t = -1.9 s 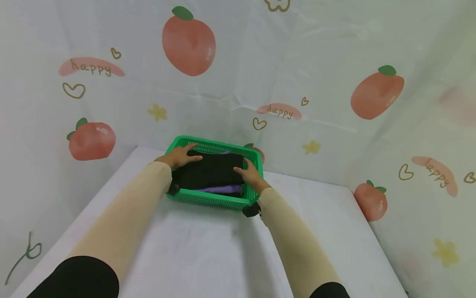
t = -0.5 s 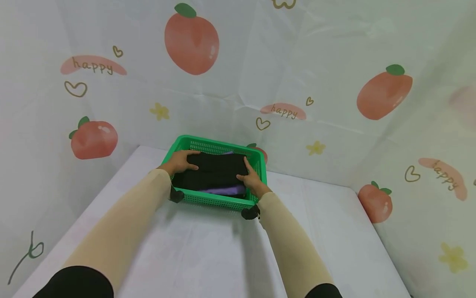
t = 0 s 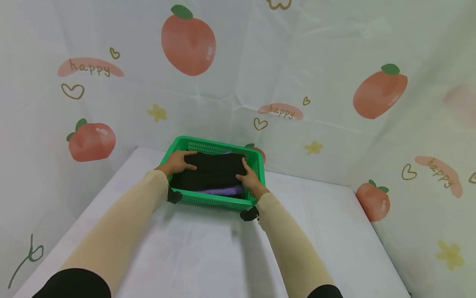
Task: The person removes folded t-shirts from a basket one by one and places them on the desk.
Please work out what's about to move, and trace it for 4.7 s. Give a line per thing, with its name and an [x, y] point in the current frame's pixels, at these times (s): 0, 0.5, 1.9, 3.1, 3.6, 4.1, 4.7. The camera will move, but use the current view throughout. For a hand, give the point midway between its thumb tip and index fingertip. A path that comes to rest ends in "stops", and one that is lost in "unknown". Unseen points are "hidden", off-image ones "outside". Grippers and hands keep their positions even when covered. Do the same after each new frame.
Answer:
folded black t-shirt: [210, 171] [210, 171] [223, 167] [256, 171] [266, 171] [280, 173] [299, 182]
left hand: [196, 160] [193, 159] [204, 156] [235, 159] [246, 157] [259, 158] [279, 167]
right hand: [237, 166] [237, 166] [250, 165] [281, 172] [292, 173] [305, 174] [324, 186]

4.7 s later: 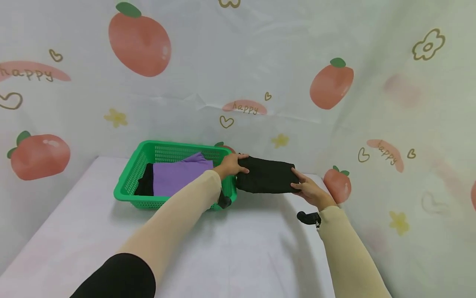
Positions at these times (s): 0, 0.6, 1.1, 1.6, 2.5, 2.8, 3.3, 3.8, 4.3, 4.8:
folded black t-shirt: [267, 175] [270, 183] [271, 191] stops
left hand: [247, 163] [252, 170] [251, 177] [253, 179] [189, 148] [164, 153] [155, 160] [159, 167] [162, 169] [164, 171]
right hand: [291, 176] [292, 184] [291, 191] [287, 190] [220, 157] [211, 163] [207, 172] [205, 177] stops

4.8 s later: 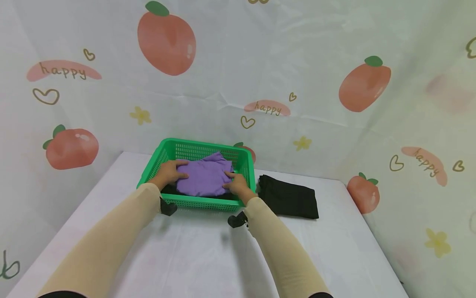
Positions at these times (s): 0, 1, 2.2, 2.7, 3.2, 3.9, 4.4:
folded purple t-shirt: [204, 176] [204, 176] [201, 173] [199, 176] [200, 176] [207, 170] [222, 178]
left hand: [184, 169] [182, 166] [180, 162] [179, 164] [179, 163] [183, 160] [199, 166]
right hand: [221, 178] [222, 176] [220, 177] [213, 175] [214, 175] [226, 170] [243, 177]

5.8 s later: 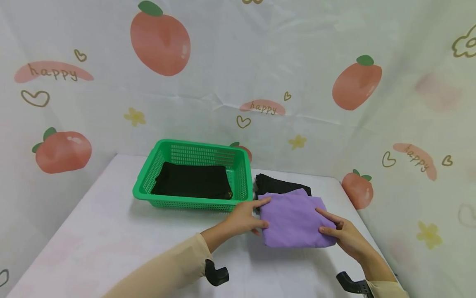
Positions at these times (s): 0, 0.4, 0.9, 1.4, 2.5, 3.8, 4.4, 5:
folded purple t-shirt: [295, 219] [316, 225] [336, 231] [334, 235] [330, 237] stops
left hand: [269, 213] [290, 220] [309, 227] [308, 230] [231, 164] [175, 173] stops
right hand: [317, 221] [337, 227] [356, 233] [351, 237] [294, 173] [217, 179] stops

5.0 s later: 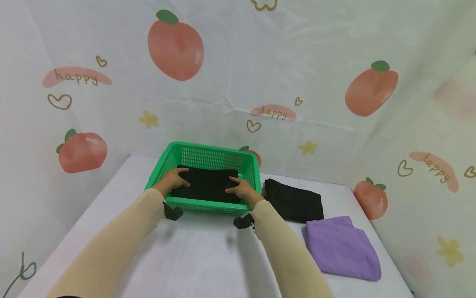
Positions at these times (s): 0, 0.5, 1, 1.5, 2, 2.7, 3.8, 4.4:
folded black t-shirt: [207, 185] [207, 181] [210, 177] [222, 182] [235, 199] [271, 226] [284, 249] hidden
left hand: [184, 177] [184, 170] [184, 161] [191, 167] [205, 183] [238, 210] [257, 234] unknown
right hand: [225, 184] [228, 178] [234, 170] [250, 174] [268, 192] [302, 220] [312, 247] unknown

